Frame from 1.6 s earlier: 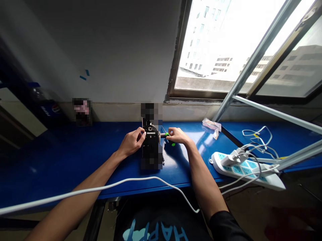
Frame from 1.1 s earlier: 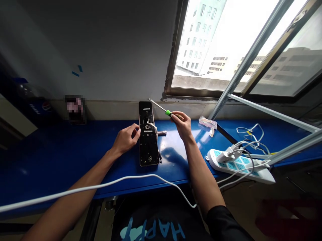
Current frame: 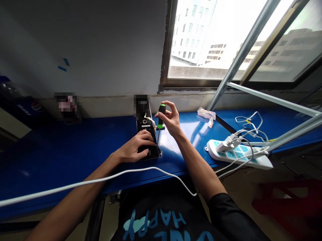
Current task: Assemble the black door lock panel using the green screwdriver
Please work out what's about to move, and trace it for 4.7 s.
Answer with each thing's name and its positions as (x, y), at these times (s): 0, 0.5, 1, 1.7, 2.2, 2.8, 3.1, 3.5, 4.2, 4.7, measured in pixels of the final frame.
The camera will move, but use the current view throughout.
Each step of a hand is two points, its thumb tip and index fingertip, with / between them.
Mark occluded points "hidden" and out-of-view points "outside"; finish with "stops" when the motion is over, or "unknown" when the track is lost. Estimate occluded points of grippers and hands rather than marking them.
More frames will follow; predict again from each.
green and black screwdriver: (160, 124) (156, 131) (160, 138) (161, 140) (161, 138) (159, 136) (160, 136) (161, 136) (160, 136) (160, 131)
left hand: (149, 150)/(159, 147) (150, 153)/(158, 149) (151, 151)/(155, 148) (150, 150)/(154, 146) (150, 151)/(154, 146) (150, 150)/(154, 146) (150, 150)/(154, 146) (150, 150)/(154, 146) (150, 149)/(154, 146) (151, 144)/(155, 145)
right hand: (157, 113)/(162, 104) (151, 129)/(152, 117) (158, 135)/(146, 133) (149, 135)/(154, 138) (151, 134)/(150, 132) (160, 136)/(149, 133) (157, 133)/(153, 134) (161, 134)/(151, 131) (157, 134)/(150, 130) (157, 134)/(151, 127)

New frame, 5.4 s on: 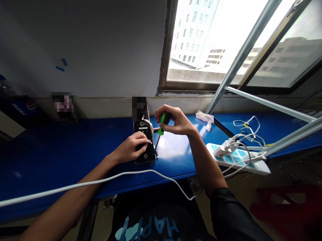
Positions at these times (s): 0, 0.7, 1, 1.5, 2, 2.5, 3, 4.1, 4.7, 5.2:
green and black screwdriver: (161, 131) (161, 130) (162, 130) (162, 130) (162, 130) (161, 131) (160, 132) (159, 137) (159, 140) (161, 140)
left hand: (147, 145)/(153, 145) (147, 146)/(153, 146) (147, 146)/(153, 146) (148, 146)/(153, 146) (148, 146)/(153, 146) (148, 146)/(153, 146) (148, 147)/(152, 146) (144, 148)/(156, 153) stops
right hand: (163, 127)/(157, 119) (163, 127)/(158, 118) (162, 126)/(158, 117) (163, 126)/(157, 117) (163, 126)/(158, 117) (162, 127)/(157, 119) (161, 128)/(154, 122) (155, 133)/(155, 128) (158, 140)/(154, 132) (157, 139)/(157, 130)

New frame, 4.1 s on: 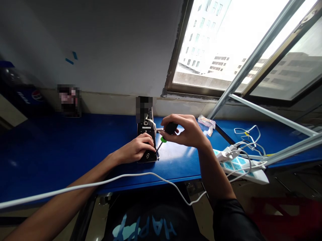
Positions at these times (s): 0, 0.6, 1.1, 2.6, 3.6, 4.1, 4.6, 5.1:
green and black screwdriver: (165, 137) (165, 140) (167, 141) (168, 138) (173, 136) (176, 127) (178, 124) (173, 120)
left hand: (147, 147)/(158, 154) (146, 148)/(158, 154) (145, 149)/(158, 154) (150, 148)/(157, 154) (159, 154)/(159, 156) (162, 138)/(161, 139) (163, 139)/(162, 141) (165, 131)/(167, 134)
right hand: (162, 133)/(162, 128) (164, 140)/(161, 132) (163, 139)/(164, 130) (170, 135)/(162, 126) (172, 131)/(166, 123) (175, 122)/(169, 114) (177, 121)/(172, 114) (170, 113)/(168, 107)

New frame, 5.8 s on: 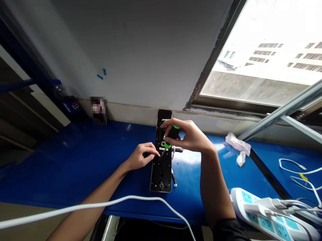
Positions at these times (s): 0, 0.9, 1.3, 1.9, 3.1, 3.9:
green and black screwdriver: (169, 142) (164, 149) (161, 155) (164, 153) (158, 160) (160, 161)
left hand: (155, 154)/(160, 157) (150, 166)/(156, 162) (152, 169)/(157, 162) (155, 170)/(157, 163) (155, 171)/(154, 163) (155, 173)/(158, 163)
right hand: (167, 140)/(162, 130) (163, 147)/(158, 139) (157, 153)/(150, 144) (152, 154)/(150, 141) (152, 161)/(140, 151) (160, 160)/(148, 151)

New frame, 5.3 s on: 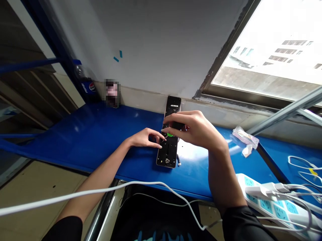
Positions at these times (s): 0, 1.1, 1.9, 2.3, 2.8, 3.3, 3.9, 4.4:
green and black screwdriver: (172, 132) (171, 130) (174, 129) (176, 127) (175, 127) (173, 126) (173, 126) (199, 132)
left hand: (162, 149)/(165, 141) (163, 148)/(163, 141) (163, 148)/(162, 142) (163, 147)/(163, 141) (163, 148)/(163, 141) (164, 147)/(163, 142) (165, 144)/(162, 143) (173, 141)/(171, 140)
right hand: (170, 130)/(163, 124) (168, 130)/(158, 121) (168, 129)/(162, 123) (170, 127)/(162, 122) (170, 129)/(165, 122) (171, 128)/(162, 122) (176, 125)/(167, 118) (197, 127)/(190, 119)

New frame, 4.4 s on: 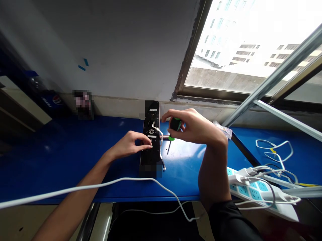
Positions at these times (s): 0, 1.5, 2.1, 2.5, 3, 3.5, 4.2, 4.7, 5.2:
green and black screwdriver: (172, 136) (196, 138) (194, 137) (177, 127) (157, 124) (157, 123) (157, 124) (162, 125) (162, 123)
left hand: (152, 148)/(151, 146) (166, 147)/(168, 150) (170, 146)/(172, 149) (150, 133)/(155, 130) (147, 144)/(152, 138) (151, 146)/(156, 139) stops
right hand: (170, 131)/(162, 124) (194, 134)/(188, 126) (191, 133)/(185, 125) (177, 126)/(173, 115) (158, 121)/(150, 115) (157, 121)/(149, 115) (155, 126)/(148, 123) (157, 123)/(152, 121) (158, 120)/(155, 119)

